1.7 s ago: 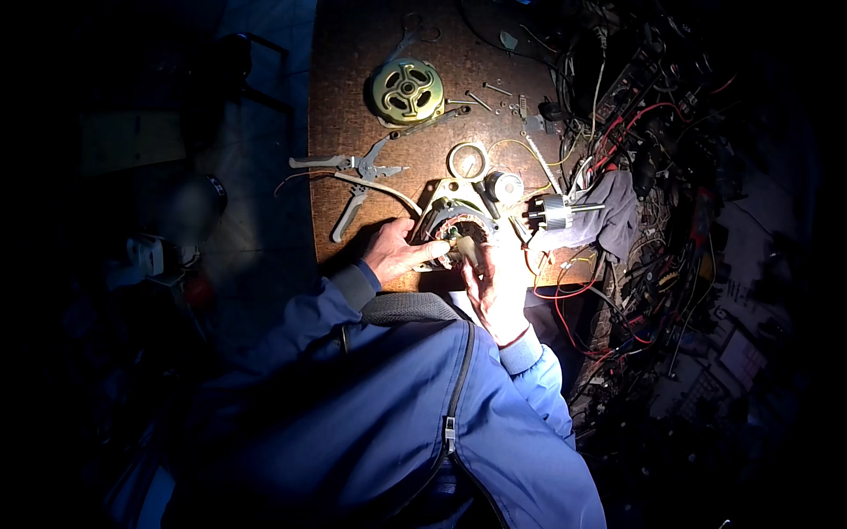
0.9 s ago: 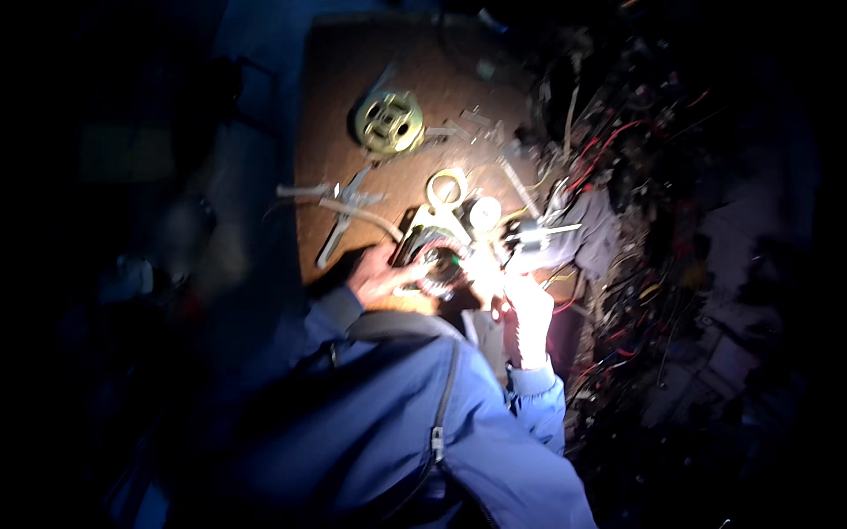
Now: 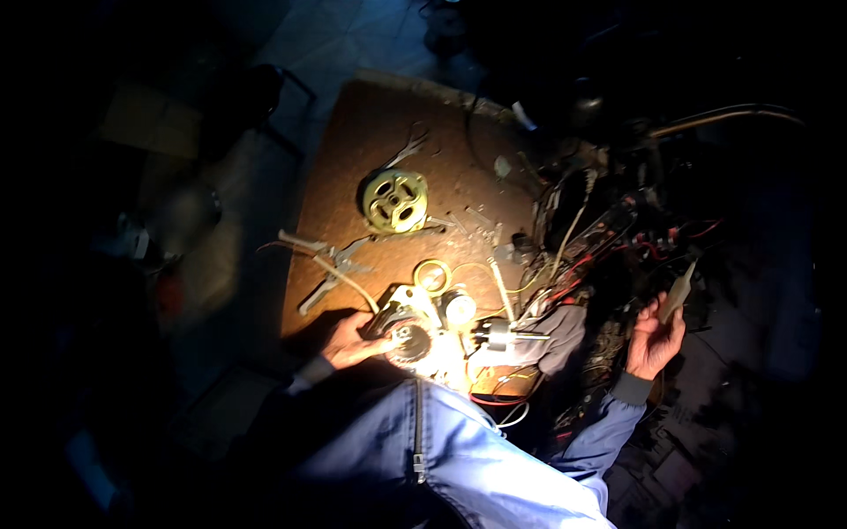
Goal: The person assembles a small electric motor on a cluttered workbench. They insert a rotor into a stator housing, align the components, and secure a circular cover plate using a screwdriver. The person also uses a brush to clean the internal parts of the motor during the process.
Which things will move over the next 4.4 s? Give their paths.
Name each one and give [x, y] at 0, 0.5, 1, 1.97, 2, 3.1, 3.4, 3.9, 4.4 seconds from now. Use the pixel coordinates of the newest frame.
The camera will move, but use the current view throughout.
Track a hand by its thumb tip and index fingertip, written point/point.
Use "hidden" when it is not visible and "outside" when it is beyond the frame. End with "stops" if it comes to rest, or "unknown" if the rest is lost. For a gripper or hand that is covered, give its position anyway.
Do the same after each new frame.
small squeeze bottle with green tip: [678, 292] [531, 366] [529, 360] [539, 357] [539, 357] [539, 355] [537, 354] [567, 352] [674, 241]
right hand: [680, 309]/[675, 290] [551, 381]/[546, 371] [523, 366]/[538, 363] [538, 360]/[547, 358] [538, 360]/[546, 358] [539, 358]/[546, 358] [535, 359]/[542, 359] [570, 367]/[569, 358] [664, 243]/[663, 248]

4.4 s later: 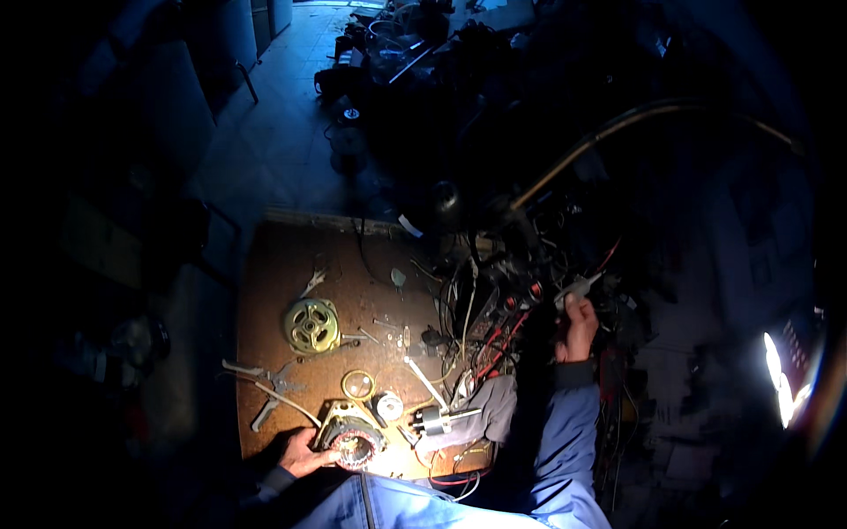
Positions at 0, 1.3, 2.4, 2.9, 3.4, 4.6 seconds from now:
small squeeze bottle with green tip: [577, 290] [481, 171] hidden hidden hidden hidden
metal rotor with shaft: [431, 421] [431, 421] [431, 421] [431, 421] [431, 420] [357, 456]
stator housing with copper windings: [352, 442] [347, 464] [347, 433] [345, 430] [348, 432] [352, 430]
left hand: [338, 454]/[326, 438] [336, 472]/[311, 451] [330, 453]/[324, 437] [330, 441]/[330, 433] [333, 442]/[332, 434] [332, 434]/[332, 430]
right hand: [567, 296]/[568, 300] [479, 178]/[492, 179] [574, 300]/[572, 308] [488, 413]/[483, 417] [434, 411]/[435, 428] [353, 465]/[375, 434]

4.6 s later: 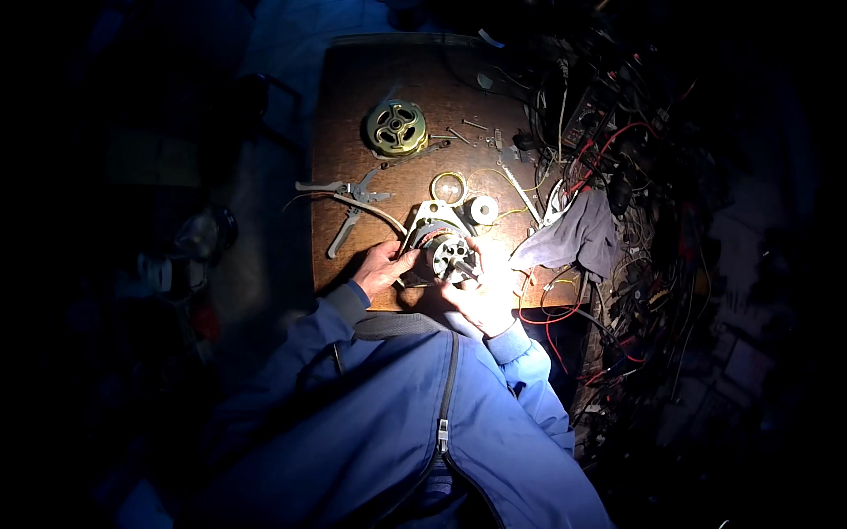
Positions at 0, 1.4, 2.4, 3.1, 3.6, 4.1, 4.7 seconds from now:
metal rotor with shaft: [453, 259] [444, 254] [441, 254] stops
right hand: [443, 281]/[470, 239] [438, 277]/[457, 237] [444, 276]/[473, 236] [452, 278]/[465, 259] [447, 273]/[455, 263] stops

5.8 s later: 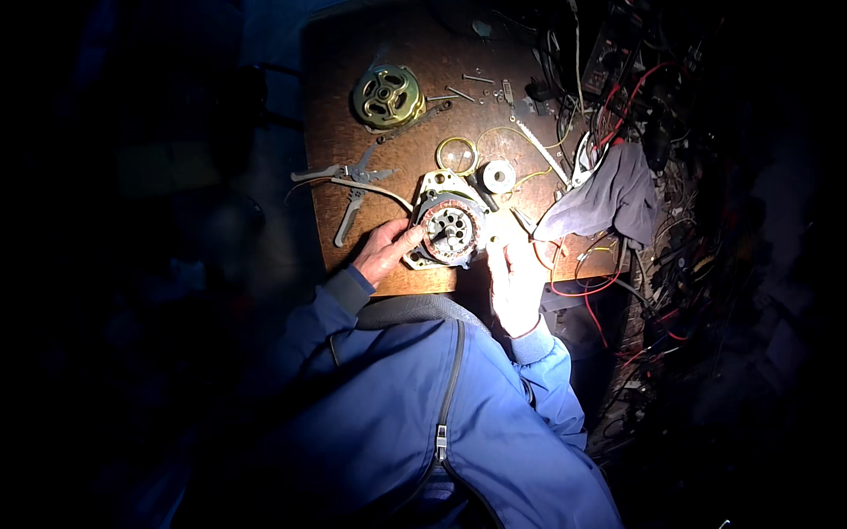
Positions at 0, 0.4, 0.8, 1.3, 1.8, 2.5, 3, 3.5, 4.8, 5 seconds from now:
round brass-colored motor cover: [388, 98] [388, 98] [388, 98] [373, 101] [487, 131] [500, 262] [516, 267] [492, 260] [455, 245] [455, 241]
stator housing with copper windings: [449, 225] [444, 222] [448, 224] [460, 221] [468, 222] [463, 221] [459, 223] [457, 222] stops
left hand: [419, 229]/[427, 230] [414, 226]/[424, 231] [428, 228]/[430, 234] [448, 236]/[425, 245] [451, 243]/[439, 236] [442, 231]/[441, 228] [416, 219]/[425, 225] [418, 233]/[415, 220] [436, 244]/[429, 217] [435, 244]/[430, 217]
right hand: [492, 250]/[500, 250] [493, 264]/[498, 245] [468, 144]/[482, 116] [397, 127]/[378, 67] [477, 163]/[516, 97] [470, 295]/[541, 228] [493, 298]/[553, 239] [472, 291]/[536, 224] [461, 291]/[469, 201] [454, 288]/[479, 192]

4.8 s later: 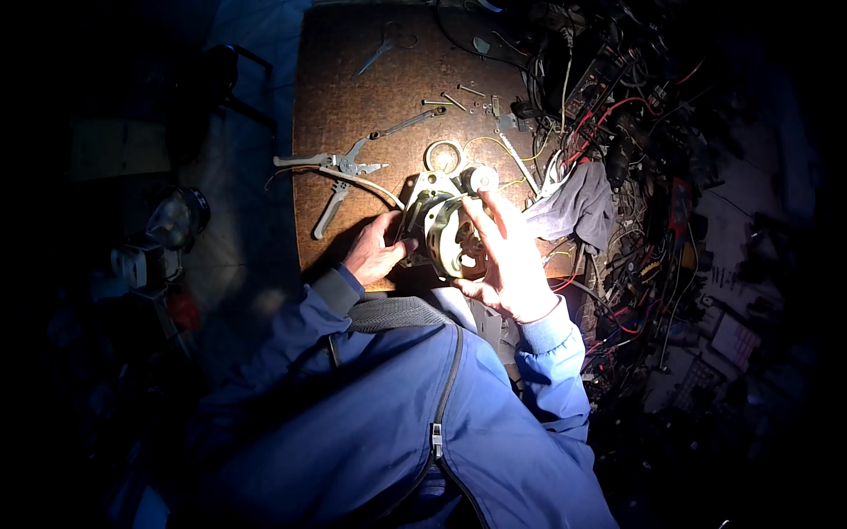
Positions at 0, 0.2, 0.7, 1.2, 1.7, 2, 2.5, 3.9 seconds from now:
round brass-colored motor cover: [457, 238] [457, 235] [456, 237] [459, 240] [448, 240] [446, 233] stops
right hand: [454, 283]/[472, 199] [447, 281]/[481, 191] [474, 285]/[479, 197] [461, 285]/[489, 198] [458, 284]/[479, 201] [450, 286]/[486, 210] [448, 270]/[461, 199] [443, 274]/[459, 201]

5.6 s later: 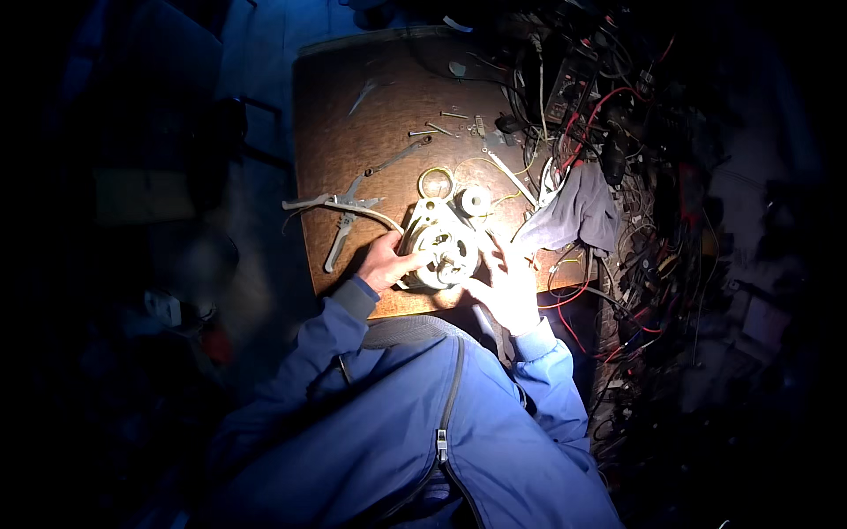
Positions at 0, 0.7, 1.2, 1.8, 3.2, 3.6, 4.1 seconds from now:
gray cloth rag: [578, 213] [578, 213] [578, 213] [578, 213] [631, 194] [625, 173] [625, 173]
long steel bolt: [454, 115] [454, 115] [454, 115] [454, 115] [454, 115] [452, 132] [449, 156]
left hand: [429, 255]/[425, 239] [429, 262]/[421, 232] [434, 264]/[426, 233] [430, 264]/[423, 235] [423, 268]/[414, 235] [433, 270]/[418, 237] [443, 279]/[416, 242]
right hand: [459, 287]/[488, 238] [454, 281]/[456, 271] [448, 285]/[466, 270] [449, 283]/[459, 274] [672, 182]/[673, 177] [460, 127]/[451, 115] [453, 149]/[449, 141]

